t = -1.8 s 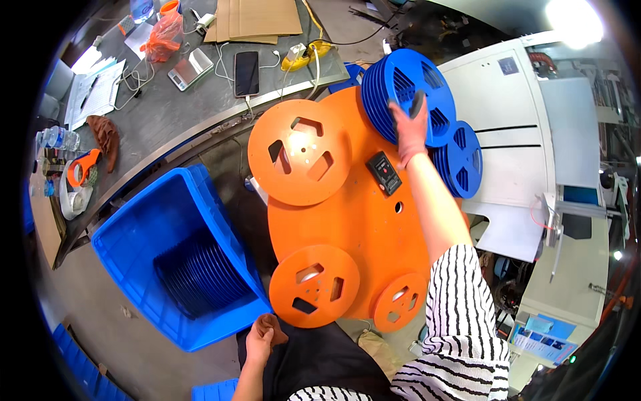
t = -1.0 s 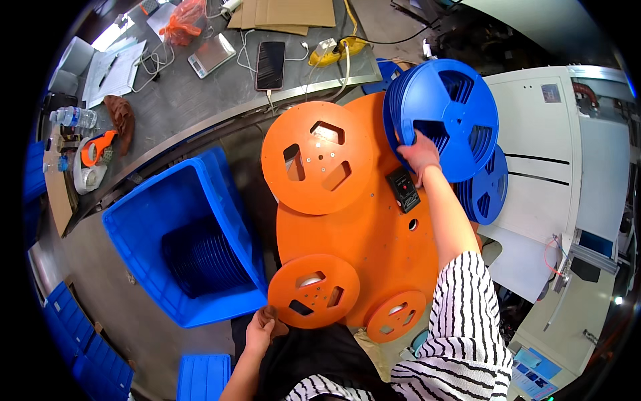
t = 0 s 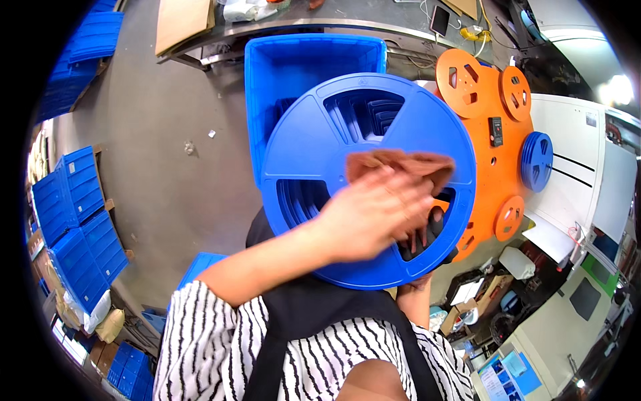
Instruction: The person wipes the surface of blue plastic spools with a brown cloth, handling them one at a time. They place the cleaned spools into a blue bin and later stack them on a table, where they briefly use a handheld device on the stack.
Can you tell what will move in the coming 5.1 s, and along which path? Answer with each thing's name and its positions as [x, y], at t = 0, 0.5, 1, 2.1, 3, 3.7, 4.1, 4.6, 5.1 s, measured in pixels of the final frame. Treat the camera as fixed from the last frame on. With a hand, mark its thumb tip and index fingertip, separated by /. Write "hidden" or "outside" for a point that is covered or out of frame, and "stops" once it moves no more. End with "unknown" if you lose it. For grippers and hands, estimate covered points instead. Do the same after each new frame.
brown cloth: [401, 168] [302, 172] [255, 204] [259, 174] [303, 194] [298, 189] [262, 191] [258, 172] [254, 158]
stack of blue spools: [369, 180] [380, 178] [371, 182] [352, 199] [352, 193] [373, 179] [366, 177] [360, 183] [364, 187]
blue plastic spool: [369, 175] [380, 163] [292, 138] [260, 135] hidden hidden hidden hidden hidden
blue plastic spool: hidden hidden [362, 181] [342, 199] [352, 191] [337, 171] [285, 153] [253, 143] [278, 129]
left hand: [395, 219]/[420, 188] [293, 221]/[312, 199] [245, 201]/[248, 189] [252, 168]/[250, 161] [298, 239]/[318, 211] [274, 213]/[279, 205] [239, 193]/[245, 187] [256, 188]/[253, 176] [256, 160]/[258, 148]
right hand: [456, 239]/[436, 214] [460, 228]/[442, 197] [417, 199]/[400, 191] [392, 223]/[377, 219] [427, 227]/[405, 214] [418, 182]/[396, 177] [404, 193]/[387, 192] [398, 199]/[382, 199] [422, 217]/[403, 209]

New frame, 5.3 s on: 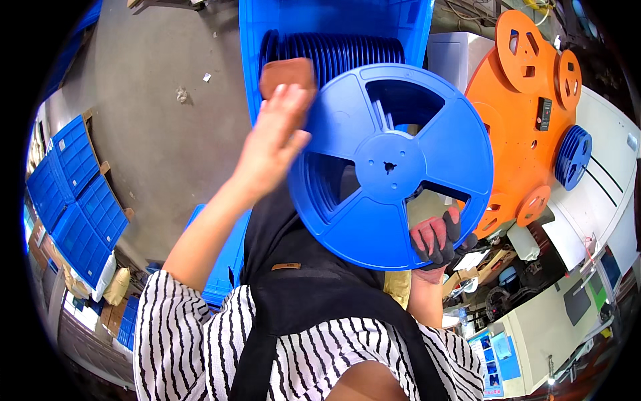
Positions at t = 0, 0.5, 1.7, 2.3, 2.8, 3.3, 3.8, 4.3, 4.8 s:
brown cloth: [287, 78] [303, 158] [239, 187] [242, 159] [246, 138] [246, 126] [293, 89] [311, 148] [255, 178]
stack of blue spools: [391, 166] [387, 168] [395, 155] [305, 89] [303, 90] [357, 116] [369, 144] [392, 135] [424, 127]
blue plastic spool: [390, 166] [385, 160] [269, 114] [244, 93] [250, 82] [265, 69] [265, 69] [265, 69] hidden
blue plastic spool: hidden hidden [382, 150] [285, 94] [287, 91] [353, 111] [359, 140] [384, 119] [290, 116]
left hand: [306, 139]/[306, 96] [295, 216]/[320, 183] [215, 191]/[220, 168] [244, 164]/[239, 144] [250, 138]/[244, 120] [250, 135]/[242, 107] [321, 144]/[328, 104] [315, 189]/[336, 164] [233, 185]/[230, 162]
right hand: [477, 238]/[455, 224] [473, 227]/[453, 198] [457, 201]/[432, 185] [337, 107]/[321, 117] [325, 91]/[315, 100] [444, 162]/[420, 145] [463, 210]/[436, 195] [490, 174]/[463, 146] [476, 161]/[447, 142]

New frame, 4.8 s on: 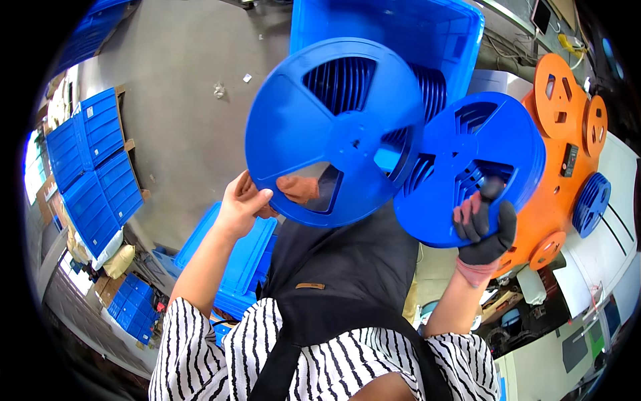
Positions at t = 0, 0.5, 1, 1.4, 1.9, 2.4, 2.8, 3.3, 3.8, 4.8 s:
brown cloth: [293, 189] [253, 190] [226, 179] [264, 129] [297, 134] [419, 127] [381, 160] [403, 200] [331, 188] [301, 144]
stack of blue spools: [469, 168] [430, 127] [339, 86] [356, 96] [373, 101] [412, 159] [453, 167] [563, 222] [507, 199] [502, 194]
blue plastic spool: [343, 135] [297, 128] [231, 120] [271, 84] [306, 83] [313, 81] [313, 81] [313, 81] hidden hidden
blue plastic spool: [459, 158] [408, 124] [327, 88] [346, 94] [361, 96] [409, 155] [466, 163] [482, 227] [389, 137] [318, 99]
left hand: [271, 192]/[270, 168] [234, 192]/[238, 169] [209, 189]/[200, 171] [251, 141]/[241, 118] [294, 128]/[290, 115] [423, 197]/[441, 144] [361, 220]/[390, 192] [372, 227]/[396, 211] [312, 181]/[315, 162] [283, 144]/[277, 129]
right hand: [510, 207]/[487, 186] [487, 185]/[461, 157] [366, 88]/[355, 95] [383, 95]/[380, 102] [418, 113]/[403, 112] [500, 226]/[477, 212] [531, 246]/[519, 231] [560, 274]/[553, 247] [459, 211]/[477, 203] [409, 116]/[438, 115]

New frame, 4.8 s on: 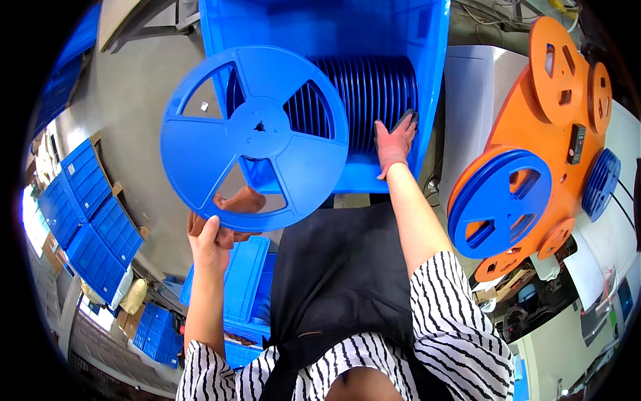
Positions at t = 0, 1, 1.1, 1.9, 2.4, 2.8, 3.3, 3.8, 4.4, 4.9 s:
brown cloth: [236, 207] [312, 138] [293, 138] [280, 189] [302, 199] [302, 205] [282, 204] [484, 196] [382, 208] [357, 216]
stack of blue spools: [500, 204] [500, 204] [500, 204] [500, 204] [500, 204] [492, 199] [547, 257] [455, 224] [452, 223] [455, 187]
blue plastic spool: [257, 132] [242, 104] [242, 104] [242, 104] hidden hidden hidden hidden hidden hidden
blue plastic spool: [506, 205] [506, 205] [506, 205] [506, 205] [506, 205] [498, 207] [544, 246] [457, 221] [447, 217] [465, 178]
left hand: [214, 217]/[209, 195] [303, 134]/[305, 115] [288, 133]/[289, 114] [280, 192]/[270, 170] [303, 204]/[308, 181] [303, 211]/[308, 188] [281, 218]/[286, 185] [450, 276]/[504, 253] [367, 274]/[407, 242] [340, 266]/[377, 253]
right hand: [373, 122]/[409, 112] [376, 156]/[390, 131] [376, 141]/[393, 115] [365, 123]/[391, 107] [435, 220]/[479, 213] [433, 220]/[468, 217] [523, 324]/[529, 314] [481, 304]/[478, 299] [496, 297]/[489, 281] [507, 275]/[505, 261]

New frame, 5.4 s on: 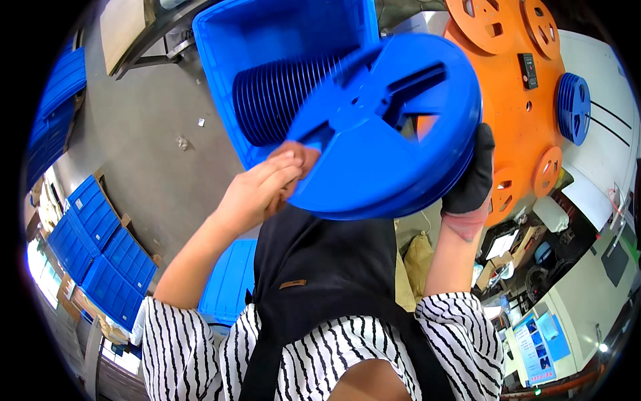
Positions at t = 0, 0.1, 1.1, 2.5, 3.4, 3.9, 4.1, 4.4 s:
brown cloth: [296, 160] [283, 173] [306, 94] [364, 100] [295, 192] [278, 178] [267, 153] [291, 97]
blue plastic spool: [376, 118] [313, 100] [322, 48] [362, 19] stops
blue plastic spool: hidden [420, 130] [421, 177] [389, 154] [346, 124] [320, 106] [293, 90] [296, 55]
left hand: [283, 187]/[294, 169] [266, 191]/[269, 174] [301, 88]/[306, 77] [367, 174]/[388, 128] [280, 185]/[282, 175] [262, 173]/[264, 161] [257, 151]/[258, 139] [284, 91]/[283, 84]
right hand: [491, 133]/[460, 112] [483, 141]/[456, 124] [467, 211]/[454, 191] [474, 198]/[461, 181] [478, 156]/[466, 138] [405, 141]/[433, 125] [404, 143]/[433, 126] unknown

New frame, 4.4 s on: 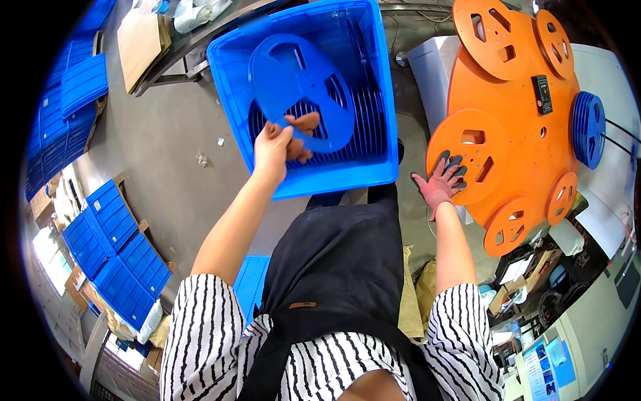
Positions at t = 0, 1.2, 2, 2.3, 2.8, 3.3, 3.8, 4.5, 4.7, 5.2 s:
brown cloth: [299, 134] [338, 203] [536, 136] [536, 136] [536, 136] hidden hidden hidden hidden hidden
left hand: [293, 129]/[292, 121] [344, 198]/[349, 181] [288, 241]/[287, 221] [229, 250]/[231, 232] [167, 273]/[168, 266] [142, 237]/[144, 231] [57, 201]/[61, 189] unknown

